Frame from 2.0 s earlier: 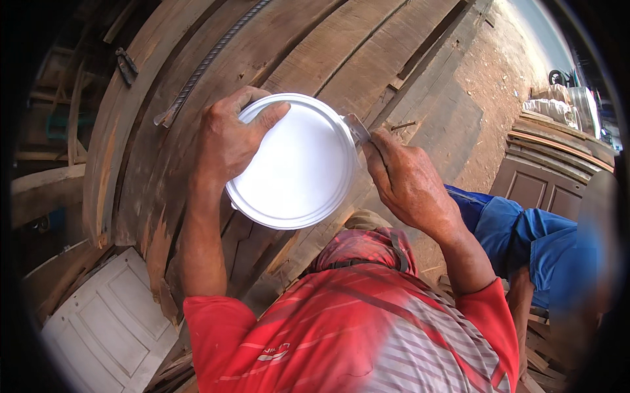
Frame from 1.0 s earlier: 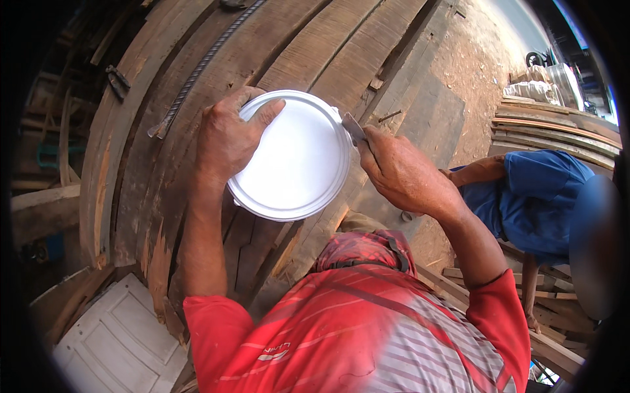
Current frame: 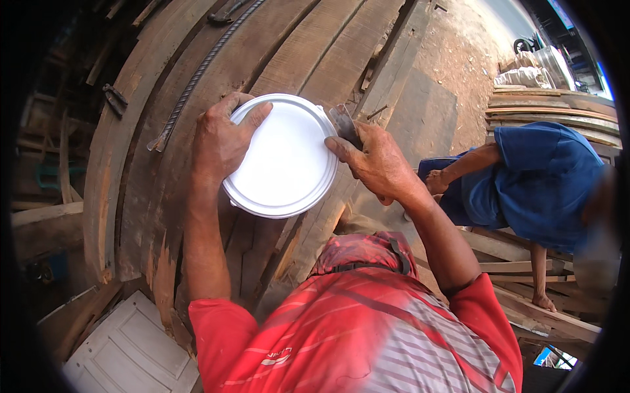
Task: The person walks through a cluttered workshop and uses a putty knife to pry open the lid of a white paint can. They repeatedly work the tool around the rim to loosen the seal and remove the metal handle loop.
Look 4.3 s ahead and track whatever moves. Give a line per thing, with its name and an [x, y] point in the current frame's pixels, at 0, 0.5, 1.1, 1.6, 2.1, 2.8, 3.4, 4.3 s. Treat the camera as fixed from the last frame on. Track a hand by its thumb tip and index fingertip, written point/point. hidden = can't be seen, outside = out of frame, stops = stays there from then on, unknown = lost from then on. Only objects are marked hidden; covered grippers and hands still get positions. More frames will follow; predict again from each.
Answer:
putty knife with wooden handle: [350, 138] [359, 141] [366, 125] [381, 128] [297, 71] [304, 89] stops
thin white plastic seal strip: hidden hidden [331, 125] [346, 133] [350, 153] [358, 161] [340, 126] [303, 66]
left hand: [270, 106]/[253, 109] [272, 109]/[249, 104] [331, 164]/[295, 103] [334, 180]/[317, 112] [339, 176]/[317, 107] [345, 169]/[312, 106] [339, 142]/[309, 103] [328, 142]/[282, 105]
right hand: [332, 142]/[345, 147] [332, 132]/[350, 154] [341, 120]/[363, 130] [356, 126]/[379, 136] [292, 77]/[293, 67] [373, 157]/[347, 154] [344, 139]/[339, 141] outside/[325, 14]

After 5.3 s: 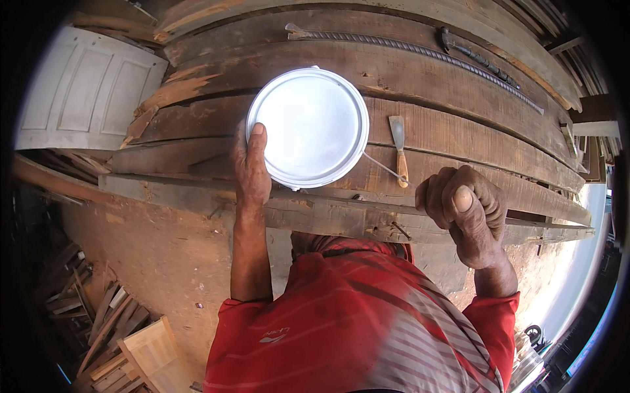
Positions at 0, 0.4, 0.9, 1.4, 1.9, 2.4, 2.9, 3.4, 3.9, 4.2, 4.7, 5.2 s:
white plastic paint can: [307, 128] [311, 124] [307, 126] [305, 127] [308, 135] [301, 139] [300, 144] [305, 144] [298, 140] [291, 139] [284, 140] [285, 140]
thin white plastic seal strip: [386, 168] [373, 203] [339, 218] [423, 73] [436, 145] [501, 110] [417, 257] [387, 121] [487, 111] [403, 111] [414, 94] [464, 67]
left hand: [259, 125]/[264, 114] [294, 129]/[256, 94] [313, 139]/[284, 111] [330, 146]/[311, 115] [375, 167]/[354, 114] [328, 186]/[346, 151] [350, 183]/[344, 129] [360, 171]/[345, 125] [336, 179]/[343, 139] [344, 170]/[336, 116] [337, 167]/[324, 113] [318, 187]/[327, 148]
right hand: [466, 196]/[448, 215] [380, 240]/[387, 180] [348, 207]/[337, 194] [443, 93]/[430, 131] [450, 172]/[433, 192] [515, 133]/[489, 161] [355, 229]/[350, 206] [401, 157]/[407, 188] [475, 161]/[438, 167] [349, 223]/[348, 195] [380, 136]/[377, 178] [432, 120]/[425, 164]

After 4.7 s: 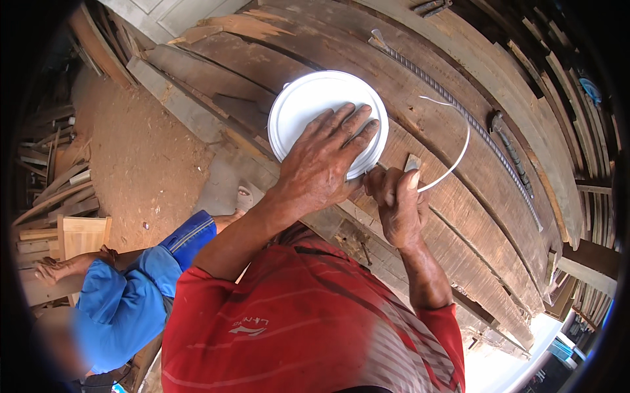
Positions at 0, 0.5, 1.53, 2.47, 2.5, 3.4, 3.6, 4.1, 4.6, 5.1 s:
white plastic paint can: [328, 126] [328, 126] [324, 131] [321, 138] [321, 138] [301, 133] [305, 128] [300, 128] [307, 112] [308, 111]
thin white plastic seal strip: [460, 157] [513, 163] [411, 118] [337, 226] [310, 247] [494, 139] [534, 146] [370, 159] [493, 79] [495, 181]
left hand: [356, 175]/[376, 125] [330, 182]/[361, 154] [353, 179]/[367, 145] [354, 182]/[364, 136] [354, 181]/[366, 136] [321, 178]/[335, 149] [325, 179]/[340, 143] [345, 166]/[349, 118] [335, 155]/[353, 124] [330, 148]/[348, 119]
right hand: [414, 172]/[388, 204] [465, 186]/[436, 215] [406, 181]/[396, 215] [374, 250]/[357, 233] [375, 252]/[361, 235] [485, 177]/[451, 218] [525, 183]/[473, 206] [357, 223]/[348, 217] [566, 217]/[533, 240] [483, 205]/[480, 212]

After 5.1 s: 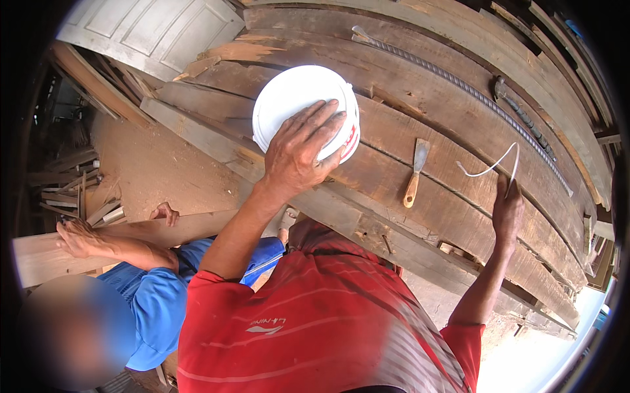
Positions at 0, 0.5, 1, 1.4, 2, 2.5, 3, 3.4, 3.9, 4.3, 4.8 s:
white plastic paint can: [306, 117] [305, 121] [311, 121] [318, 116] [323, 119] [314, 120] [316, 122] [319, 120] [316, 118] [315, 120] [314, 129]
putty knife with wooden handle: [415, 173] [415, 173] [415, 173] [415, 173] [415, 173] [415, 173] [415, 173] [415, 173] [423, 164] [389, 166] [370, 164]
thin white plastic seal strip: [512, 149] [473, 144] stops
left hand: [336, 148]/[343, 116] [328, 146]/[331, 119] [269, 106]/[267, 93] [281, 105]/[282, 88] [295, 106]/[296, 92] [263, 108]/[276, 93] [262, 106]/[281, 95] [258, 105]/[274, 95] [283, 103]/[274, 84] [284, 85]/[291, 71] [269, 103]/[279, 89]
right hand: [504, 176]/[504, 185] [453, 169]/[474, 162] [384, 191]/[397, 177] [359, 99]/[378, 76] [336, 87]/[351, 68] [324, 87]/[338, 70] [324, 86]/[343, 72] [364, 75]/[375, 76] [415, 182]/[428, 168] [390, 180]/[393, 167] [372, 182]/[381, 159]

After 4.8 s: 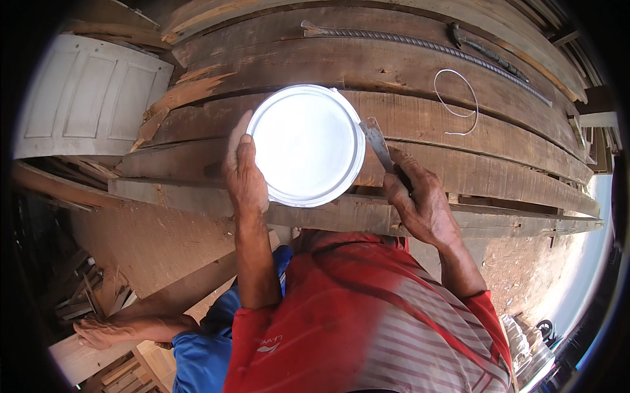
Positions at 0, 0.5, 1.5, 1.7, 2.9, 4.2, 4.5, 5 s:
white plastic paint can: [305, 145] [306, 146] [305, 158] [305, 157] [310, 157] [306, 163] [303, 159] [302, 158]
putty knife with wooden handle: [388, 162] [378, 203] [384, 208] [382, 203] [380, 198] [382, 182] [380, 179] [378, 179]
left hand: [248, 137]/[250, 117] [269, 100]/[275, 97] [248, 145]/[250, 129] [246, 143]/[253, 128] [285, 118]/[298, 104] [271, 113]/[287, 106] [266, 109]/[284, 101] [266, 108]/[284, 100]
right hand: [394, 178]/[390, 151] [385, 218]/[379, 200] [382, 214]/[377, 202] [379, 214]/[380, 187] [370, 210]/[384, 183] [375, 177]/[361, 188] [366, 176]/[361, 182] [360, 179]/[362, 186]

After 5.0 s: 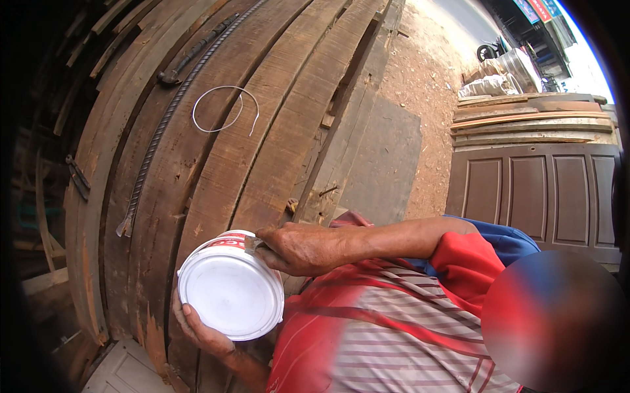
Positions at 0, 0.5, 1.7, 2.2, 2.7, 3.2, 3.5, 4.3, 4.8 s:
right hand: [259, 255]/[268, 249] [254, 251]/[264, 250] [258, 241]/[274, 253] [259, 239]/[276, 257] [278, 248]/[279, 240] [282, 256]/[278, 244] [287, 260]/[281, 245] [288, 257]/[281, 240] [252, 245]/[261, 243]

